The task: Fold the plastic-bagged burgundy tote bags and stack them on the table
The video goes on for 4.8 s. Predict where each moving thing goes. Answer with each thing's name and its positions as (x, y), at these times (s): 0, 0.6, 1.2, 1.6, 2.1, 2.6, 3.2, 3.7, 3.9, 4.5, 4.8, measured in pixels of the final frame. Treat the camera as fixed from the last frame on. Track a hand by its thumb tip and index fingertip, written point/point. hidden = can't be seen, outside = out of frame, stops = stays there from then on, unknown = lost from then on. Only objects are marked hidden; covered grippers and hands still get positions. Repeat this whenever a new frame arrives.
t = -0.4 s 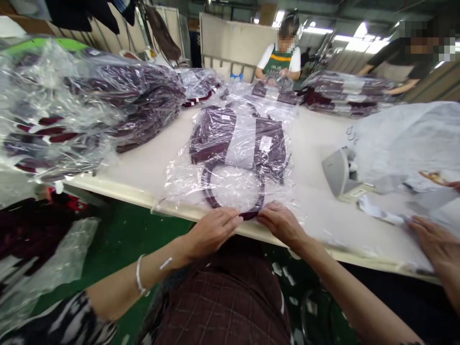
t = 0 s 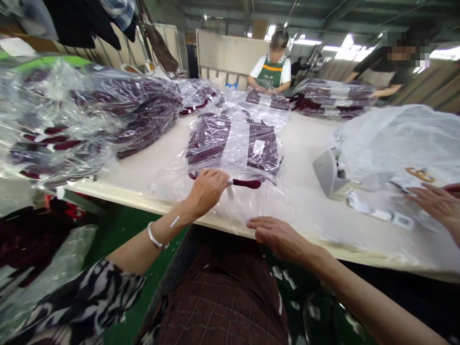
burgundy tote bag in clear plastic: (234, 155) (234, 160) (233, 162) (231, 168) (232, 170) (233, 167) (232, 167) (233, 167) (228, 165) (234, 168) (234, 168)
left hand: (229, 190)/(228, 187) (235, 199)/(238, 196) (232, 213)/(234, 197) (185, 223)/(169, 205) (154, 212)/(159, 214) (149, 220)/(150, 225) (147, 220)/(152, 219) (149, 223)/(150, 231) (159, 198)/(151, 213) (212, 168)/(211, 170) (218, 166)/(213, 170)
right hand: (259, 237)/(256, 243) (232, 204)/(234, 211) (273, 224)/(270, 217) unknown

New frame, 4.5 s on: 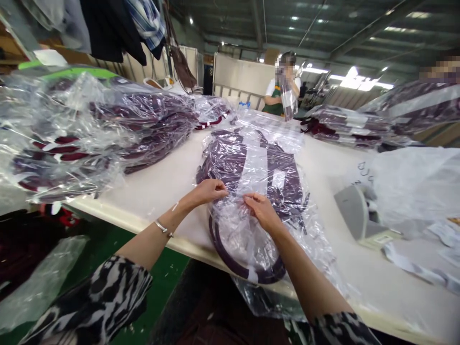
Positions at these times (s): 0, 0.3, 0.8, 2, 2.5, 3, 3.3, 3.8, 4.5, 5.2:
burgundy tote bag in clear plastic: (252, 196) (252, 197) (252, 197) (246, 190) (247, 190) (251, 194) (251, 192) (250, 189) (250, 190) (251, 185)
left hand: (228, 194)/(225, 195) (234, 193)/(228, 196) (233, 193)/(227, 196) (240, 195)/(231, 196) (240, 193)/(231, 196) (238, 195)/(233, 197) (239, 196)/(234, 197) (238, 196)/(234, 196) (238, 195)/(233, 190) unknown
right hand: (243, 198)/(242, 197) (258, 199)/(256, 198) (249, 198)/(248, 199) (406, 225)/(403, 236) (397, 217)/(400, 222) unknown

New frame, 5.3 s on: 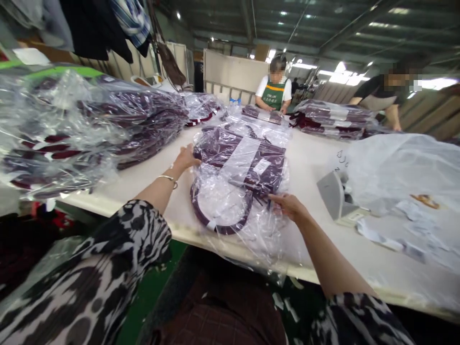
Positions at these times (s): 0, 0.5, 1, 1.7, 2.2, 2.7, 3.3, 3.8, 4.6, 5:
left hand: (205, 159)/(199, 149) (206, 214)/(201, 196) (204, 216)/(204, 223) (210, 250)/(224, 243) (220, 229)/(218, 236) (214, 199)/(215, 190) (224, 177)/(225, 181) (227, 179)/(226, 181) stops
right hand: (266, 196)/(277, 200) (252, 205)/(248, 205) (217, 256)/(207, 254) (281, 274)/(270, 267) (246, 178)/(245, 181) (228, 182)/(232, 184) (233, 182)/(234, 182) (266, 185)/(265, 182) (365, 195)/(368, 200) (357, 224)/(362, 230)

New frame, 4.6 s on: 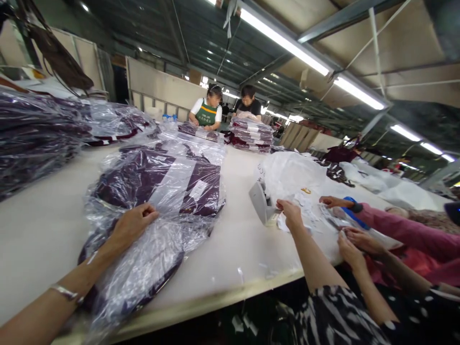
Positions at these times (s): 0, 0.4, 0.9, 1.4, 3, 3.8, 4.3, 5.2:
left hand: (158, 213)/(154, 217) (157, 214)/(154, 217) (154, 216)/(154, 217) (154, 216)/(153, 213) (155, 216)/(152, 216) (145, 211)/(151, 211) (116, 194)/(126, 194) (95, 202)/(121, 194)
right hand: (278, 200)/(280, 204) (277, 226)/(281, 230) (159, 224)/(165, 225) (167, 214)/(169, 200) (260, 227)/(270, 233) (160, 220)/(162, 209) (139, 207)/(143, 190) (222, 213)/(204, 208)

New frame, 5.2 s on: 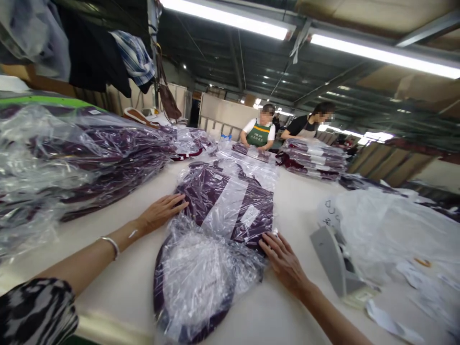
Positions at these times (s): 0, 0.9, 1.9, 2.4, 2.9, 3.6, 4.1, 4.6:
burgundy tote bag in clear plastic: (219, 228) (221, 228) (217, 227) (218, 234) (219, 233) (216, 248) (214, 258) (215, 253)
left hand: (172, 207)/(188, 204) (210, 245)/(205, 246) (212, 226)/(220, 224) (210, 227)/(220, 208) (211, 227)/(221, 203) (170, 306)/(164, 308) (70, 306)/(76, 299) (140, 219)/(134, 210)
right hand: (277, 254)/(258, 241) (213, 241)/(221, 244) (210, 234)/(213, 239) (207, 241)/(210, 244) (212, 244)/(211, 244) (205, 324)/(208, 332) unknown

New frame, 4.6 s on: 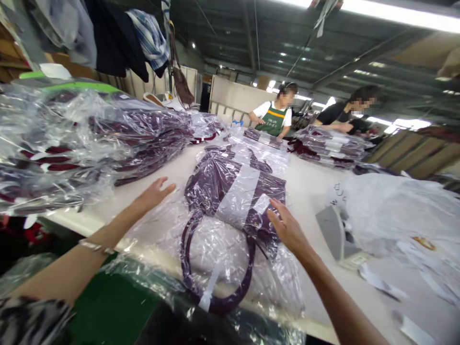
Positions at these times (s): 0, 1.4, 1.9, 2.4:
burgundy tote bag in clear plastic: (231, 216) (231, 182) (233, 201) (233, 207)
left hand: (172, 186)/(164, 181) (283, 200)/(276, 193) (306, 311)/(317, 288) (200, 198)/(194, 199)

